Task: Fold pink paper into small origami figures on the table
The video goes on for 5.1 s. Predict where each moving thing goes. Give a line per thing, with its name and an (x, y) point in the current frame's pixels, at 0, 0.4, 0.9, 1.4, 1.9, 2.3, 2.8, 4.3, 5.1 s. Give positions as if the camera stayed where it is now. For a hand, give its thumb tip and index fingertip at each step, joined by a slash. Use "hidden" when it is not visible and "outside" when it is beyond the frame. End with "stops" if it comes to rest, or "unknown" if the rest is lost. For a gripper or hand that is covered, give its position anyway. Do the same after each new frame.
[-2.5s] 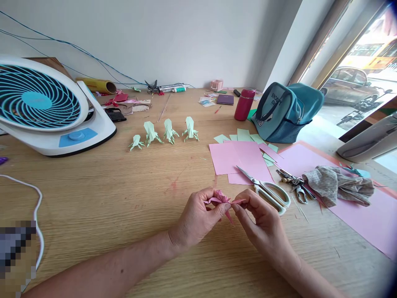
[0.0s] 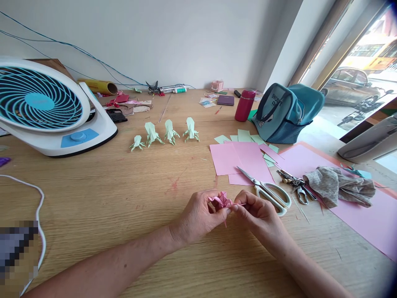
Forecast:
pink paper origami figure: (223, 201) (223, 200) (225, 197) (226, 199) (233, 200) (231, 199) (234, 198) (237, 202) (236, 202)
left hand: (232, 209)/(226, 212) (237, 209)/(229, 212) (235, 204)/(231, 202) (236, 205)/(230, 204) (231, 201)/(226, 203) (226, 209)/(233, 211) (226, 206)/(230, 209) (228, 215)/(237, 215) (227, 214)/(235, 216)
right hand: (231, 207)/(235, 213) (232, 207)/(236, 211) (235, 204)/(238, 211) (231, 206)/(231, 206) (234, 202)/(235, 207) (235, 202)/(232, 207) (238, 200)/(235, 205) (233, 204)/(236, 211) (232, 205)/(234, 213)

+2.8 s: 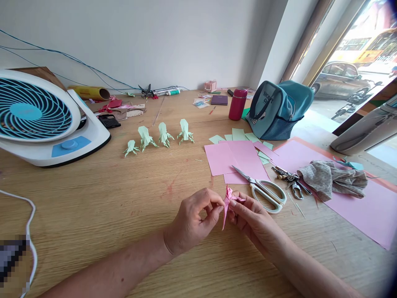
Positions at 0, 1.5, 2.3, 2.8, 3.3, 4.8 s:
pink paper origami figure: (228, 198) (231, 202) (230, 202) (232, 201) (232, 200) (235, 201)
left hand: (221, 207)/(224, 210) (222, 216)/(231, 216) (222, 215)/(229, 217) (222, 208)/(219, 215) (222, 204)/(218, 212) (228, 202)/(221, 213)
right hand: (231, 201)/(229, 205) (226, 204)/(231, 211) (225, 205)/(229, 213) (228, 205)/(231, 211) (228, 203)/(229, 207) (222, 211)/(228, 211)

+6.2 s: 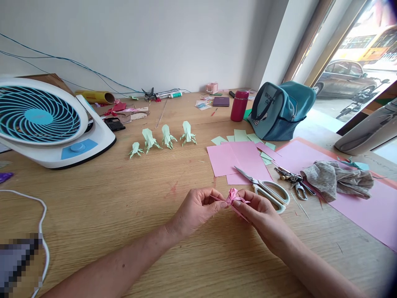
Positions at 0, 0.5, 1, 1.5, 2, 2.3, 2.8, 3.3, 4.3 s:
pink paper origami figure: (232, 196) (230, 198) (228, 201) (229, 198) (226, 198) (225, 199) (219, 195) (222, 201) (222, 205)
left hand: (231, 203)/(228, 206) (230, 203)/(227, 209) (233, 207)/(220, 214) (230, 200)/(229, 205) (228, 203)/(225, 208) (231, 206)/(228, 208) (226, 199)/(224, 202) (232, 206)/(227, 207) (227, 208)/(230, 196)
right hand: (233, 201)/(233, 207) (231, 204)/(231, 205) (227, 208)/(228, 208) (228, 204)/(230, 203) (227, 204)/(230, 207) (226, 205)/(230, 211) (226, 206)/(224, 209) (224, 207)/(227, 210) (226, 209)/(229, 214)

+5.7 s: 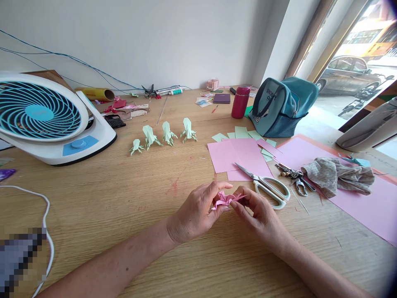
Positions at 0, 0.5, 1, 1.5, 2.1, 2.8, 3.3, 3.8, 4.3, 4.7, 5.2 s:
pink paper origami figure: (224, 199) (226, 203) (224, 211) (225, 211) (222, 211) (223, 210) (224, 208) (231, 204) (229, 207) (229, 208) (232, 212)
left hand: (228, 205)/(232, 189) (222, 185)/(240, 199) (234, 202)/(230, 203) (232, 202)/(227, 207) (233, 201)/(227, 201) (231, 200)/(226, 203) (234, 202)/(229, 207) (230, 203)/(230, 208) (233, 210)/(231, 212) (231, 209)/(229, 211) (232, 212)/(230, 216)
right hand: (230, 201)/(231, 207) (238, 203)/(237, 209) (241, 203)/(231, 200) (233, 202)/(232, 208) (229, 205)/(230, 208) (227, 203)/(230, 204) (232, 200)/(236, 206) (236, 198)/(233, 208) (232, 206)/(236, 213) stops

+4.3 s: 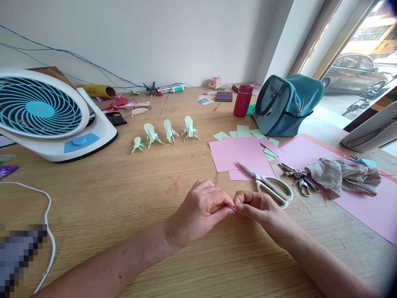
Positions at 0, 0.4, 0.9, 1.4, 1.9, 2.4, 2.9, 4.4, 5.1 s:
pink paper origami figure: (231, 207) (231, 208) (234, 212) (234, 211) (234, 211) (224, 207) (223, 211) (218, 203) (221, 202)
right hand: (234, 206)/(238, 213) (232, 208)/(234, 212) (233, 208)/(236, 214) (234, 209)/(236, 215) (234, 214)/(237, 217) (232, 211)/(233, 217) (234, 208)/(236, 218) (234, 207)/(238, 214) (232, 210)/(235, 214)

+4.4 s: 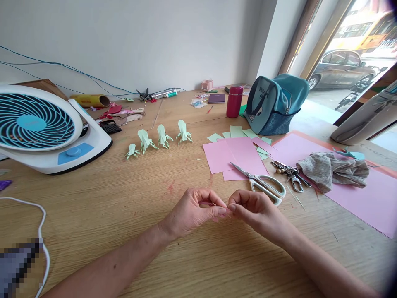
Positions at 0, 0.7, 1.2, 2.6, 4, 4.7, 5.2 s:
pink paper origami figure: (211, 205) (213, 204) (211, 204) (224, 208) (223, 207) (222, 210) (221, 212)
left hand: (233, 212)/(226, 213) (227, 208)/(225, 211) (225, 205)/(224, 212) (223, 205)/(221, 210) stops
right hand: (226, 208)/(231, 215) (224, 211)/(228, 215) (225, 207)/(229, 213) (229, 208)/(231, 216) (232, 205)/(229, 211) (223, 210)/(221, 208) (220, 214)/(224, 221)

